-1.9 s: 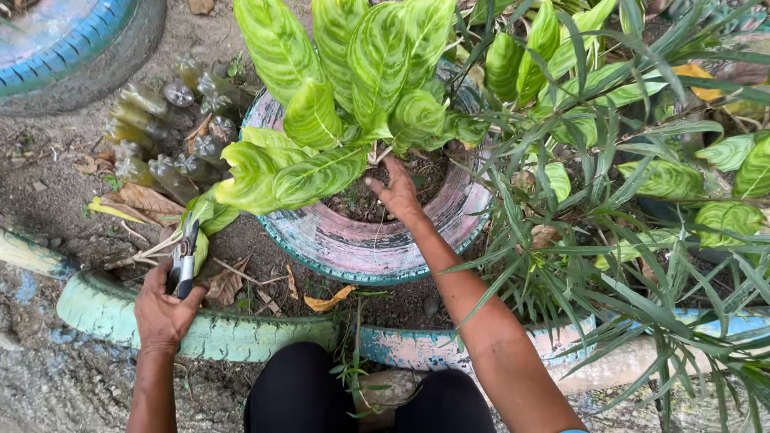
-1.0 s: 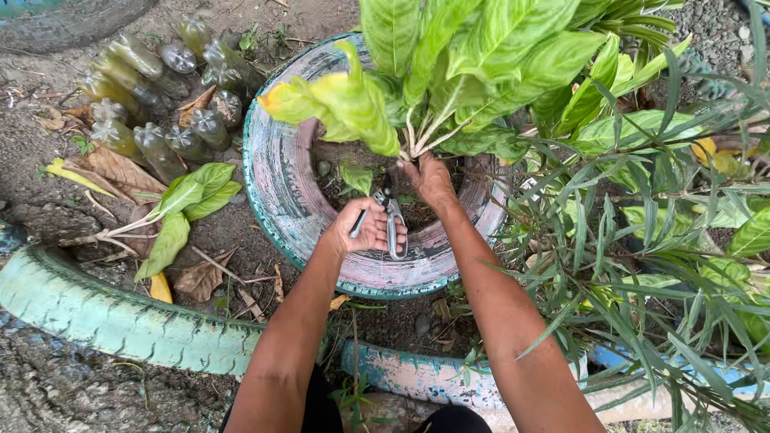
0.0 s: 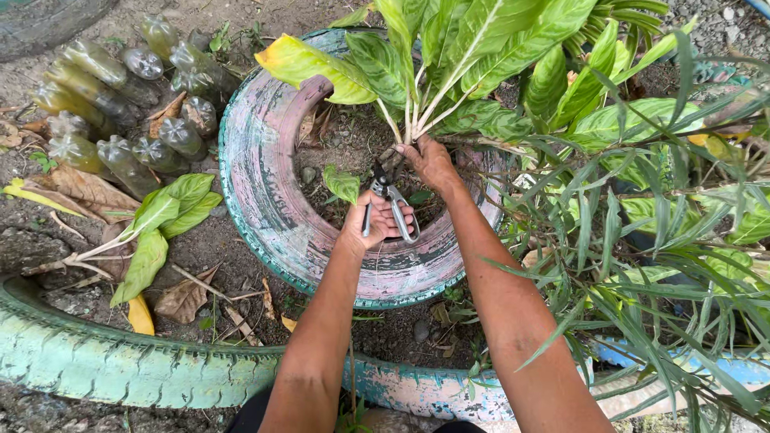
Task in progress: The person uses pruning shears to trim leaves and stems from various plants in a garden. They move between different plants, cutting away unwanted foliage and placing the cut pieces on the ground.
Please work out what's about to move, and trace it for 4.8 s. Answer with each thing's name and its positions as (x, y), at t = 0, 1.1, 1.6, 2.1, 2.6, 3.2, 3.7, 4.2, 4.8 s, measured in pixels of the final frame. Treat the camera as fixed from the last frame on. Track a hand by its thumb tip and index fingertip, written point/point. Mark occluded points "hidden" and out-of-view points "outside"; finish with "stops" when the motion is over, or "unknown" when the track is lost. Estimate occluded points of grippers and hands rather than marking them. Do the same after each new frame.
pruning shears: (385, 198) (151, 303) (298, 270) (396, 220) (388, 213) (388, 212) (384, 220) (373, 211) (318, 202)
broad-leaf cutting with pale stalks: (433, 63) (178, 64) (46, 226) stops
left hand: (380, 199)/(403, 204) (219, 321)/(191, 279) (307, 300)/(323, 278) (398, 208)/(408, 224) (391, 209)/(401, 219) (401, 210)/(399, 221) (393, 209)/(394, 223) (387, 209)/(382, 216) (335, 234)/(339, 213)
right hand: (399, 147)/(410, 139) (247, 214)/(248, 198) (403, 172)/(408, 170) (413, 156)/(417, 163) (427, 164)/(421, 159) (435, 177)/(431, 177) (439, 183)/(436, 183) (432, 192)/(429, 188) (360, 207)/(347, 202)

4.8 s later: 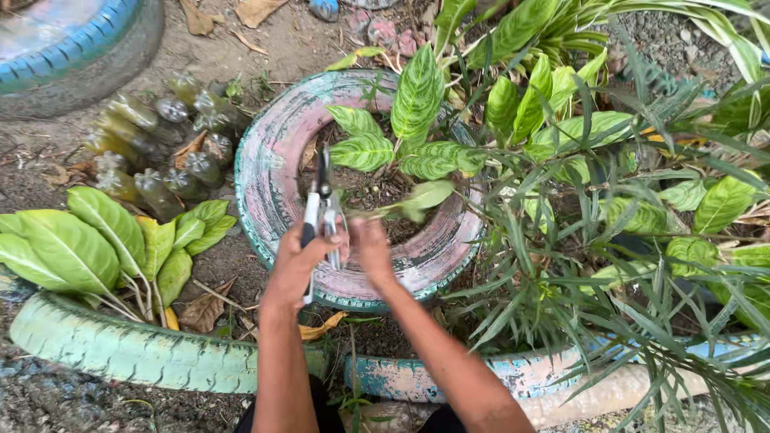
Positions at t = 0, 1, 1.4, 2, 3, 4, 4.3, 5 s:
pruning shears: (321, 216) (314, 172) (334, 178) (342, 178) (166, 235) (116, 268) (151, 267) (172, 260)
broad-leaf cutting with long thick stem: (541, 117) (538, 113) (522, 101) (510, 96) (453, 58) (99, 238) stops
dry brown leaf: (308, 153) (308, 153) (308, 153) (308, 153) (308, 153) (308, 153) (323, 149) (336, 141)
left hand: (336, 242)/(339, 225) (335, 194)/(307, 171) (362, 197)/(341, 181) (356, 197)/(347, 181) (194, 257)/(151, 242) (151, 291)/(109, 267) (169, 290)/(137, 269) (182, 293)/(154, 272)
right hand: (362, 224)/(351, 221) (427, 156)/(425, 154) (457, 143)/(439, 136) (446, 144)/(434, 136) (384, 122)/(383, 109) (276, 188)/(278, 174) (313, 161)/(338, 137) (324, 144)/(327, 145)

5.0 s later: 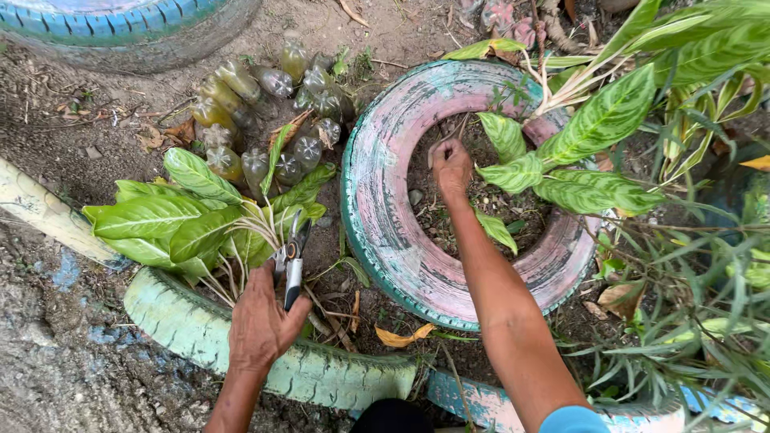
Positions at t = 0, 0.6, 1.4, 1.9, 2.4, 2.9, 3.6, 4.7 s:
pruning shears: (291, 259) (255, 249) (257, 246) (219, 237) (353, 288) (490, 293) (488, 293) (496, 294)
dry brown leaf: (443, 147) (293, 236) stops
bunch of narrow-leaved stems: (704, 247) (704, 247) (704, 247) (704, 247) (704, 247) (704, 247) (723, 194) (737, 244)
left hand: (303, 299)/(269, 268) (277, 287)/(241, 261) (278, 284)/(242, 260) (255, 257)/(225, 243) (377, 304)/(350, 273) (495, 303)/(496, 309) (492, 302)/(494, 306) (504, 314)/(501, 306)
right hand: (435, 150)/(436, 151) (466, 168)/(462, 154) (477, 179)/(478, 175) (331, 269)/(310, 208) (521, 278)/(516, 273) (548, 239)/(549, 231) (571, 214)/(569, 200) (554, 229)/(558, 218)

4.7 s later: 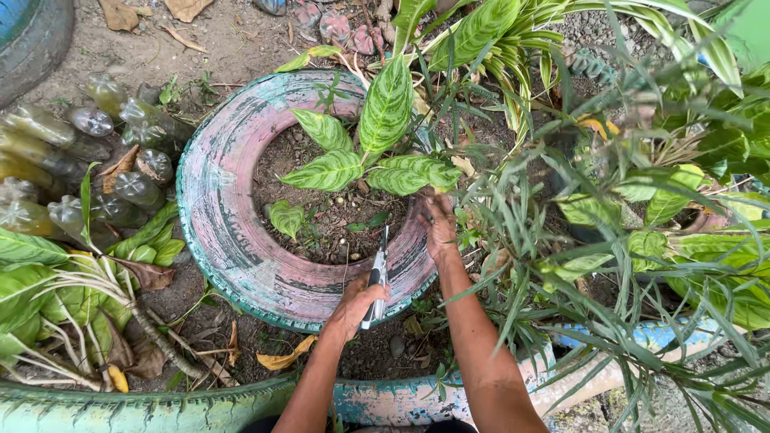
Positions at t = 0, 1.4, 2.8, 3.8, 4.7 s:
pruning shears: (378, 277) (409, 227) (405, 237) (408, 219) (413, 224)
left hand: (386, 294)/(387, 287) (407, 231)/(417, 233) (404, 246)/(412, 248) (416, 222)/(409, 223) (414, 234)/(417, 236)
right hand: (430, 203)/(435, 191) (452, 184)/(444, 184) (469, 174)/(460, 176) (461, 175)/(449, 179) (464, 176)/(454, 178)

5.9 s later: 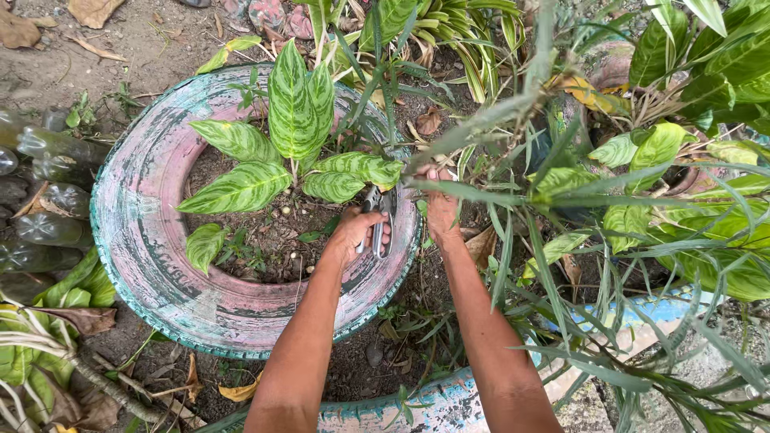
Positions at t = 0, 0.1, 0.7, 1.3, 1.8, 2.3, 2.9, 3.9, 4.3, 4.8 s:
pruning shears: (374, 216) (374, 219) (267, 186) (331, 216) (352, 209) (349, 207) (350, 205) (353, 207) (292, 172) (269, 165)
bunch of narrow-leaved stems: (517, 138) (517, 134) (485, 139) (501, 120) (475, 84) (472, 84) (461, 83) (484, 97) (515, 103) (358, 43)
left hand: (383, 216)/(382, 219) (387, 217)/(385, 220) (270, 189)/(284, 190) (333, 203)/(341, 206) (356, 194)/(362, 204) (350, 193)/(360, 203) (349, 187)/(362, 198) (366, 193)/(362, 202) (304, 173)/(310, 176) (268, 163)/(286, 168)
right hand: (433, 186)/(426, 172) (437, 182)/(433, 173) (436, 185)/(434, 175) (429, 156)/(437, 145) (410, 131)/(406, 129) (410, 135)/(403, 129) (405, 140)/(398, 135) (415, 148)/(409, 143) (447, 157)/(437, 163) (345, 113)/(350, 123)

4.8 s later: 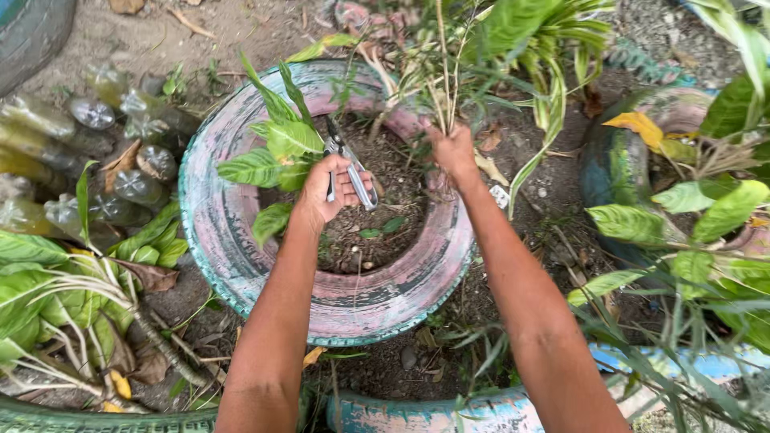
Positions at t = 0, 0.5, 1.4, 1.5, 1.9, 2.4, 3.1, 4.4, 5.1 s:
pruning shears: (343, 162) (351, 177) (346, 135) (345, 137) (321, 220) (185, 301) (187, 334) hidden hidden
bunch of narrow-leaved stems: (451, 60) (429, 72) (421, 87) (417, 87) (408, 76) (395, 158) (206, 185) outside hidden
left hand: (343, 160)/(357, 167) (344, 166)/(369, 180) (367, 131)/(360, 139) (362, 125)/(356, 136) (327, 249)/(321, 218) (206, 343)/(157, 304) (209, 363)/(157, 324) unknown
right hand: (424, 124)/(425, 134) (412, 99)/(403, 97) (403, 135)/(395, 135) (406, 137)/(401, 138) (398, 157)/(393, 164) (402, 261)/(409, 260) (316, 253)/(328, 252) outside unknown

